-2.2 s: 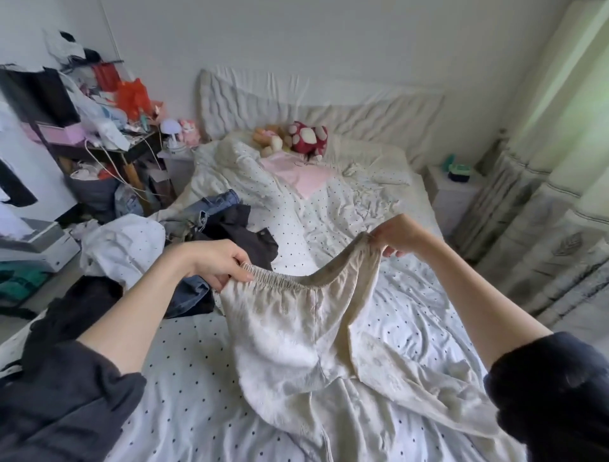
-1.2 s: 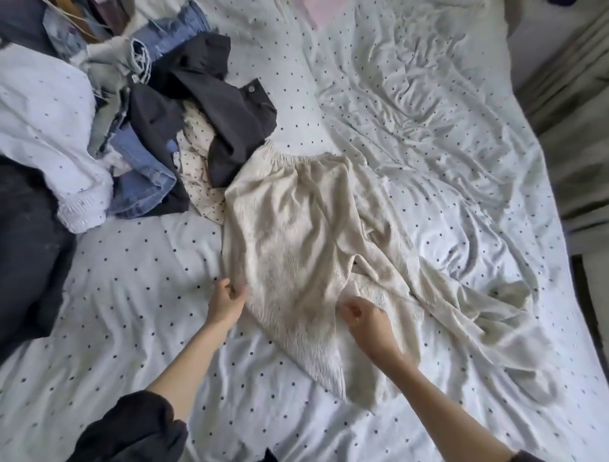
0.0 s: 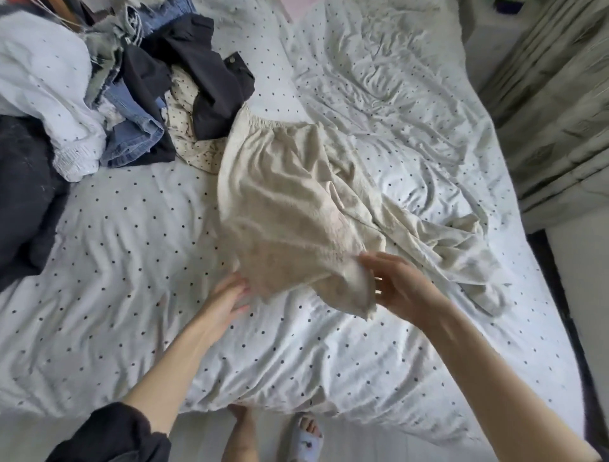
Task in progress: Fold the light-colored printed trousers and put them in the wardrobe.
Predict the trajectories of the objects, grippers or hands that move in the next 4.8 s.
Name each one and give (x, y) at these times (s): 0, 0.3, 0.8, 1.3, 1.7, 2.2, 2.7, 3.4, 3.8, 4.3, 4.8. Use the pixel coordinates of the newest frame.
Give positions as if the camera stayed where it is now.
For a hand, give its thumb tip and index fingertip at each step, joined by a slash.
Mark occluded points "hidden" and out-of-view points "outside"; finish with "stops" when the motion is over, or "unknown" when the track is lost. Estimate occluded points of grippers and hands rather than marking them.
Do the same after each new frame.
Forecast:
light-colored printed trousers: (319, 214) (316, 220) (316, 218) (313, 223) (304, 232) (295, 263) (297, 254) (297, 254) (295, 230) (289, 236) (304, 239)
left hand: (245, 284)/(244, 276) (280, 306)/(274, 297) (277, 307)/(274, 303) (264, 296)/(263, 300) (259, 359)/(259, 362) (236, 443)/(235, 453) outside/(234, 457) (407, 333)/(406, 328) (449, 268)/(444, 273) (358, 297)/(369, 299) (415, 292)/(399, 299)
right hand: (354, 257)/(344, 262) (345, 283)/(351, 299) (348, 346)/(355, 337) (377, 323)/(383, 343) (369, 362)/(381, 390) (341, 458)/(344, 448) outside (501, 323)/(500, 303) (496, 283)/(486, 268) (488, 285)/(481, 279) (458, 237)/(447, 232)

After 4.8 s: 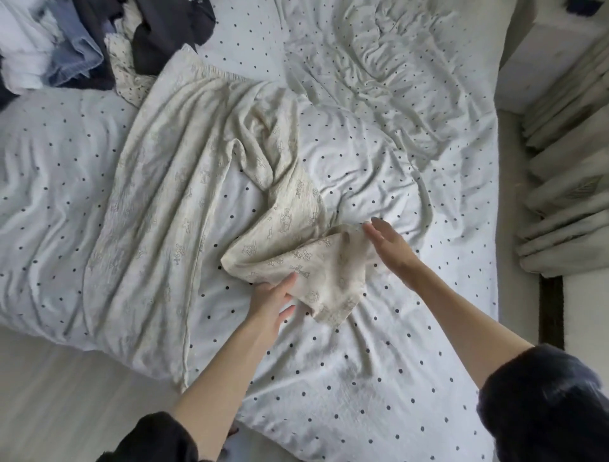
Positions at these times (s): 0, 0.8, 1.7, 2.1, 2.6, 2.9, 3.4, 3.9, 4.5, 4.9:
light-colored printed trousers: (214, 195) (257, 266) (274, 238) (282, 240) (250, 273) (239, 272) (235, 252) (235, 252) (237, 223) (228, 227)
left hand: (297, 275)/(289, 282) (254, 410)/(251, 425) (324, 417)/(330, 400) (296, 388)/(292, 384) (229, 441)/outside outside outside outside/(147, 450) (78, 278)/(91, 270) (93, 283)/(96, 288)
right hand: (363, 222)/(366, 219) (385, 427)/(417, 451) (442, 431)/(432, 431) (378, 411)/(384, 423) outside outside outside outside/(291, 443) (120, 310)/(123, 270) (129, 307)/(132, 283)

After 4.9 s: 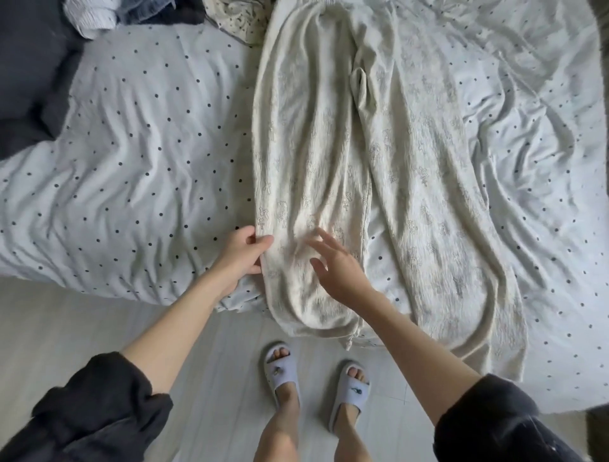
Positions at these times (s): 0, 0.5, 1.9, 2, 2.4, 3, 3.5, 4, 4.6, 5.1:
light-colored printed trousers: (362, 171) (401, 168) (398, 178) (392, 181) (396, 187) (404, 191) (400, 185) (393, 180) (381, 170) (389, 171)
left hand: (271, 237)/(271, 242) (444, 216)/(419, 183) (425, 282)/(430, 271) (422, 295)/(426, 281) (449, 319)/(451, 305) (451, 318)/(460, 300) (446, 311)/(452, 286) (408, 189)/(418, 181) (367, 99)/(391, 96) (463, 54)/(466, 56)
right hand: (312, 256)/(302, 234) (477, 269)/(463, 262) (488, 273)/(498, 293) (480, 291)/(487, 291) (509, 312)/(503, 328) (535, 330)/(544, 337) (528, 337)/(524, 349) (473, 219)/(466, 221) (441, 162)/(433, 166) (480, 154)/(480, 165)

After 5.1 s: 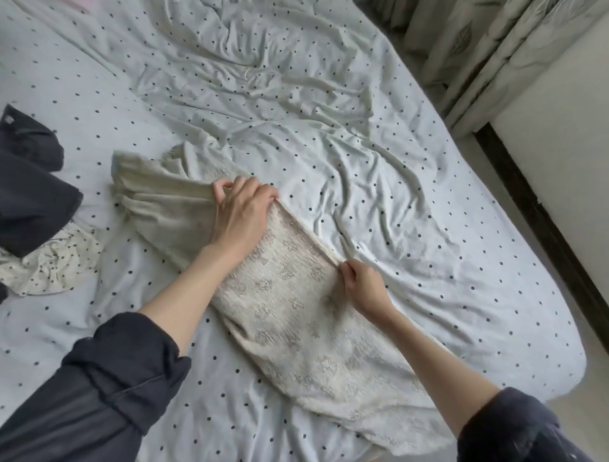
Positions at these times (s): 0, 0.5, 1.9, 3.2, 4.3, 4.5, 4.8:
light-colored printed trousers: (285, 286) (289, 280) (250, 249) (232, 224) (212, 207) (208, 211) (241, 254)
left hand: (266, 199)/(271, 197) (285, 194)/(283, 195) (156, 171)/(158, 161) (132, 175)/(127, 179) (113, 139)/(111, 138) (109, 138)/(103, 126) (176, 220)/(175, 209)
right hand: (343, 262)/(347, 282) (342, 255)/(343, 260) (236, 164)/(241, 173) (183, 138)/(203, 147) (150, 114)/(151, 108) (157, 108)/(156, 95) (241, 170)/(232, 157)

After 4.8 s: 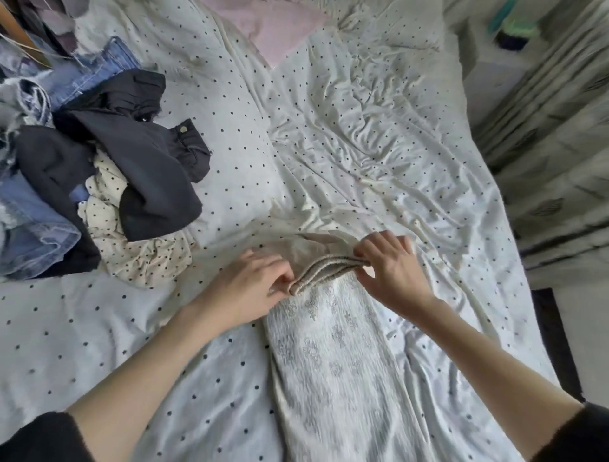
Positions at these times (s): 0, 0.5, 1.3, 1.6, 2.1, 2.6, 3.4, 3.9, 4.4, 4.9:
light-colored printed trousers: (333, 352) (335, 371) outside outside outside (358, 345) (375, 408) outside outside outside
left hand: (290, 291)/(293, 280) (301, 248)/(297, 241) (372, 368)/(387, 340) (365, 387)/(368, 375) (344, 372)/(346, 350) (366, 257)/(373, 233) (364, 360)/(346, 331) (398, 423)/(414, 384) outside/(386, 442) outside/(331, 460)
right hand: (360, 270)/(360, 257) (297, 337)/(308, 300) (393, 396)/(380, 379) (401, 440)/(402, 420) outside/(349, 420) (327, 346)/(334, 308) (358, 427)/(363, 402) outside/(399, 447) outside outside

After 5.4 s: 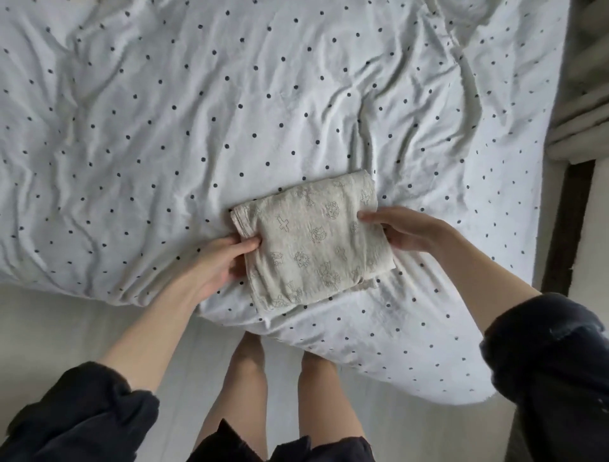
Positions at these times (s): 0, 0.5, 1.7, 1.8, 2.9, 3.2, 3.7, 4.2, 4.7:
light-colored printed trousers: (312, 241) (294, 241) hidden hidden hidden hidden hidden hidden hidden
left hand: (264, 246)/(262, 240) (230, 249)/(229, 245) unknown
right hand: (356, 220)/(355, 227) (341, 222)/(338, 217) unknown

